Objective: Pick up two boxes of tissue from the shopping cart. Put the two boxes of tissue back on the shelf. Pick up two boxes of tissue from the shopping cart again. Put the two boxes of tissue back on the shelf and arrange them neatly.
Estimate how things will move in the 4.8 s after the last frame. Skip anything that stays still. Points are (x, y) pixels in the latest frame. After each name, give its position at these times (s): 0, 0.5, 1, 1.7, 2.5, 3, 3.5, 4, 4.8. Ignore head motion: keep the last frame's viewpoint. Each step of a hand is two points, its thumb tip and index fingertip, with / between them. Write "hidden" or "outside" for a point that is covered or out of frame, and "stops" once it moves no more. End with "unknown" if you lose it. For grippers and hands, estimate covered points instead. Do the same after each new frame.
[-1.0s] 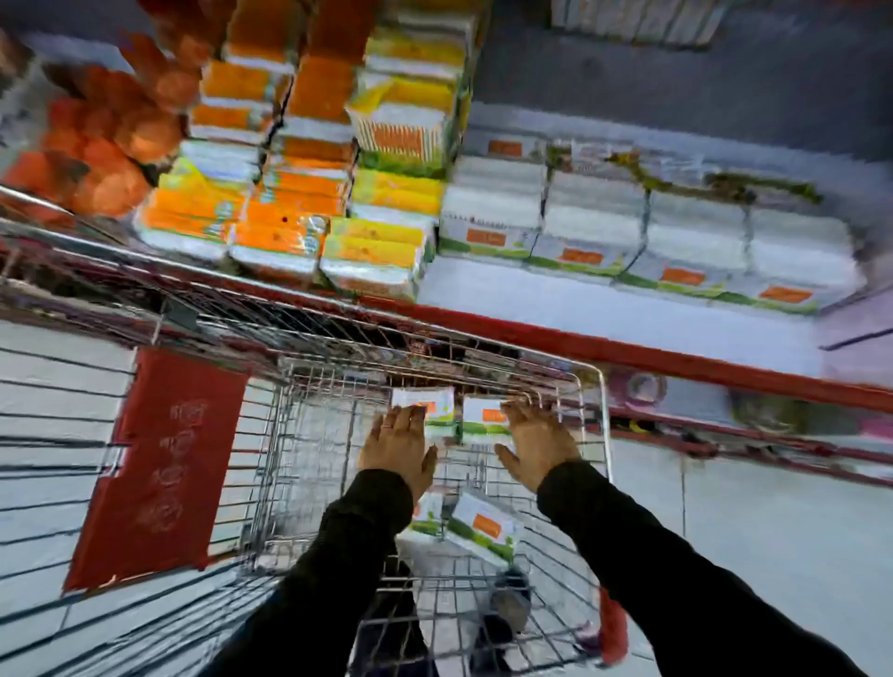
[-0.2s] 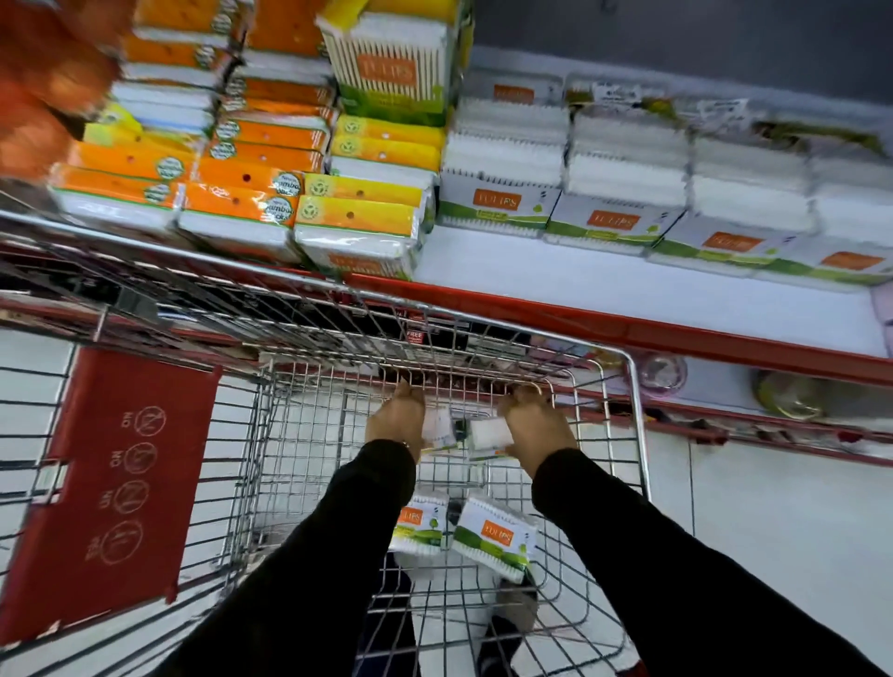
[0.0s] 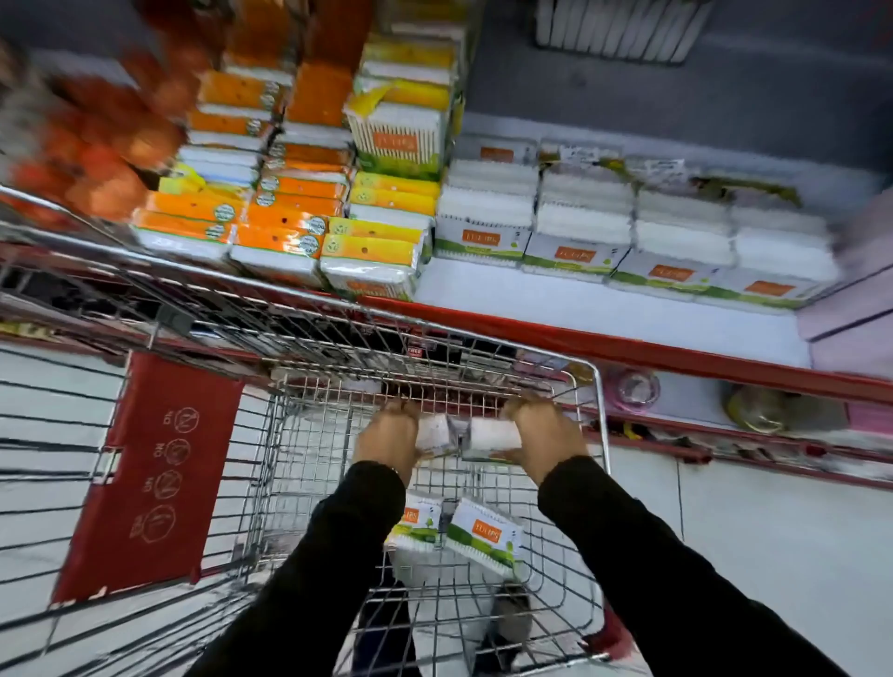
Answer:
white and green tissue pack: (431, 433) (510, 276) (506, 282) (478, 277) stops
white and green tissue pack: (494, 436) (634, 284) (571, 291) (584, 296) stops
white and green tissue pack: (414, 522) (414, 522) (414, 522) (414, 522) (430, 496) (748, 406) (800, 310) (808, 307) (745, 279)
white and green tissue pack: (483, 535) (483, 535) (483, 535) (483, 535) (505, 502) (848, 376) (803, 322) (815, 329) (795, 304)
left hand: (418, 450)/(411, 415) (471, 289)/(493, 233) (470, 280)/(495, 234) (410, 519)/(414, 463) (410, 506)/(416, 468) (663, 393)/(696, 339) (718, 285)/(722, 270) (781, 294)/(728, 258) (691, 247)/(664, 290)
right hand: (505, 452)/(507, 420) (637, 320)/(653, 260) (587, 309)/(589, 259) (495, 532)/(501, 494) (527, 530)/(523, 484) outside (868, 339)/(841, 290) (887, 324)/outside (883, 286)/(838, 302)

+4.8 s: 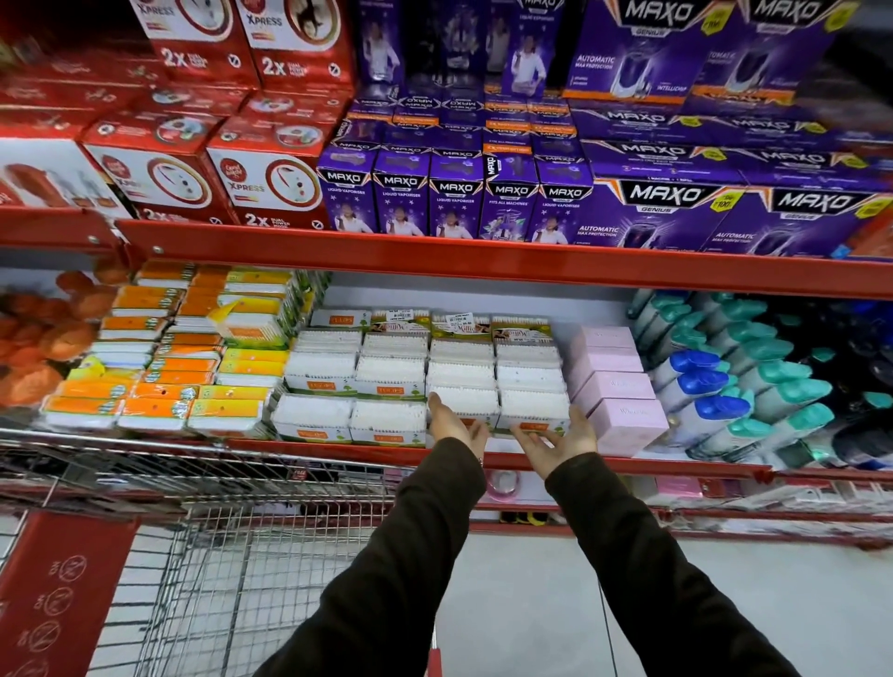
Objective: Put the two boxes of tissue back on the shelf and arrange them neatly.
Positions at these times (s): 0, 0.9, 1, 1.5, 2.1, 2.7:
white and green tissue pack: (313, 417) (313, 417) (313, 417) (313, 417) (320, 399) (314, 383)
white and green tissue pack: (388, 422) (392, 410) (392, 409) (389, 401) (390, 401) (376, 386)
left hand: (439, 387)/(448, 411) (346, 395)/(367, 416) (345, 387)/(370, 410) (340, 389)/(366, 413) (276, 381)/(298, 394) (343, 378)/(313, 344)
right hand: (561, 400)/(540, 412) (497, 400)/(472, 425) (496, 398)/(474, 423) (486, 395)/(464, 423) (425, 383)/(401, 415) (379, 382)/(399, 351)

